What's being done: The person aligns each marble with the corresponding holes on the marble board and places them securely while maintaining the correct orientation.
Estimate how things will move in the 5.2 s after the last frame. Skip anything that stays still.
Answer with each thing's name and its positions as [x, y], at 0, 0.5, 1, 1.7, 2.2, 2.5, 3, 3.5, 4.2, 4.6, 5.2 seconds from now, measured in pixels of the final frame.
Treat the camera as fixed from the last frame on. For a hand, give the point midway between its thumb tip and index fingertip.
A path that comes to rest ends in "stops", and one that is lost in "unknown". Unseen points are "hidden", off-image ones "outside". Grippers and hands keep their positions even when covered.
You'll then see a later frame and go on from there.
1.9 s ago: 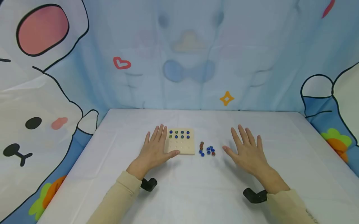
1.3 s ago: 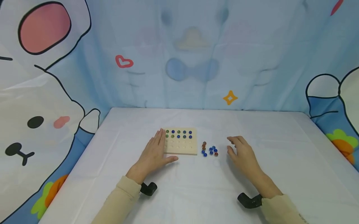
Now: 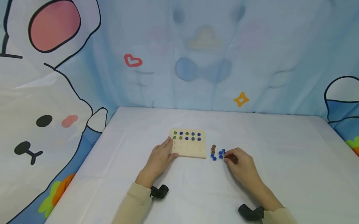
reddish-brown glass marble: [225, 157] [225, 157] [224, 155] [216, 148] [207, 145] [202, 143] [193, 143] [183, 142] [176, 143] stops
right hand: [233, 156] [233, 156] [233, 154] [226, 146] [216, 142] [211, 141] [202, 141] [192, 140] [186, 140] stops

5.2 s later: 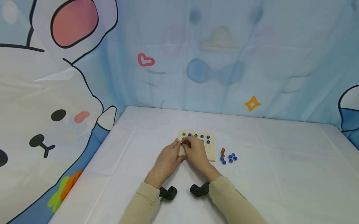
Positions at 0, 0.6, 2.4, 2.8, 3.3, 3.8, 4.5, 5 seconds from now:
right hand: [192, 142] [195, 142] [235, 145] [242, 146] [247, 148] [248, 152] [245, 155] [243, 155]

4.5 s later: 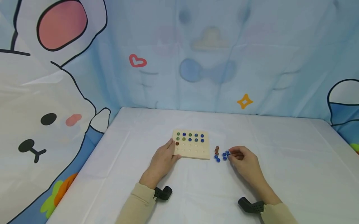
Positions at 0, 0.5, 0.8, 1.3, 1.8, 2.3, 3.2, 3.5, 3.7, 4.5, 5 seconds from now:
dark blue glass marble: [229, 156] [229, 156] [229, 155] [230, 152] [228, 149] [221, 146] [204, 144] [197, 143] [194, 143] [184, 144] [183, 144]
right hand: [238, 152] [237, 153] [238, 152] [239, 150] [237, 146] [230, 143] [214, 142] [207, 141] [203, 141] [194, 141] [193, 142]

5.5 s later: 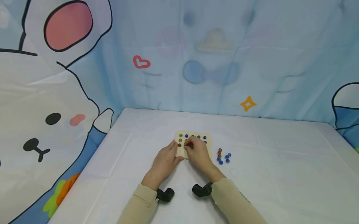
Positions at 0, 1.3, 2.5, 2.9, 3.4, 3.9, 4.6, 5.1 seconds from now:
right hand: [194, 144] [198, 145] [220, 145] [227, 146] [235, 147] [238, 149] stops

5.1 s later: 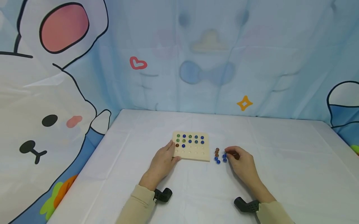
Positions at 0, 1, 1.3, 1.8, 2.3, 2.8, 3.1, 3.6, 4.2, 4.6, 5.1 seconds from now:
lighter blue glass marble: [226, 153] [224, 150] [219, 147] [211, 146] [202, 146] [196, 146] [193, 146] stops
right hand: [235, 151] [233, 148] [229, 145] [221, 144] [212, 143] [206, 143] [203, 144] [200, 143] stops

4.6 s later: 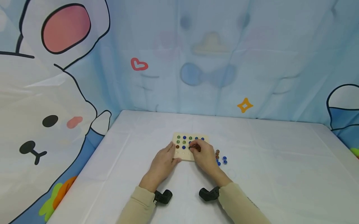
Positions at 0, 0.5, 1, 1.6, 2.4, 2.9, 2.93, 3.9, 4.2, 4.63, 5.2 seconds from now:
right hand: [200, 146] [200, 146] [203, 147] [212, 145] [226, 147] [233, 149] [233, 149] [233, 154] stops

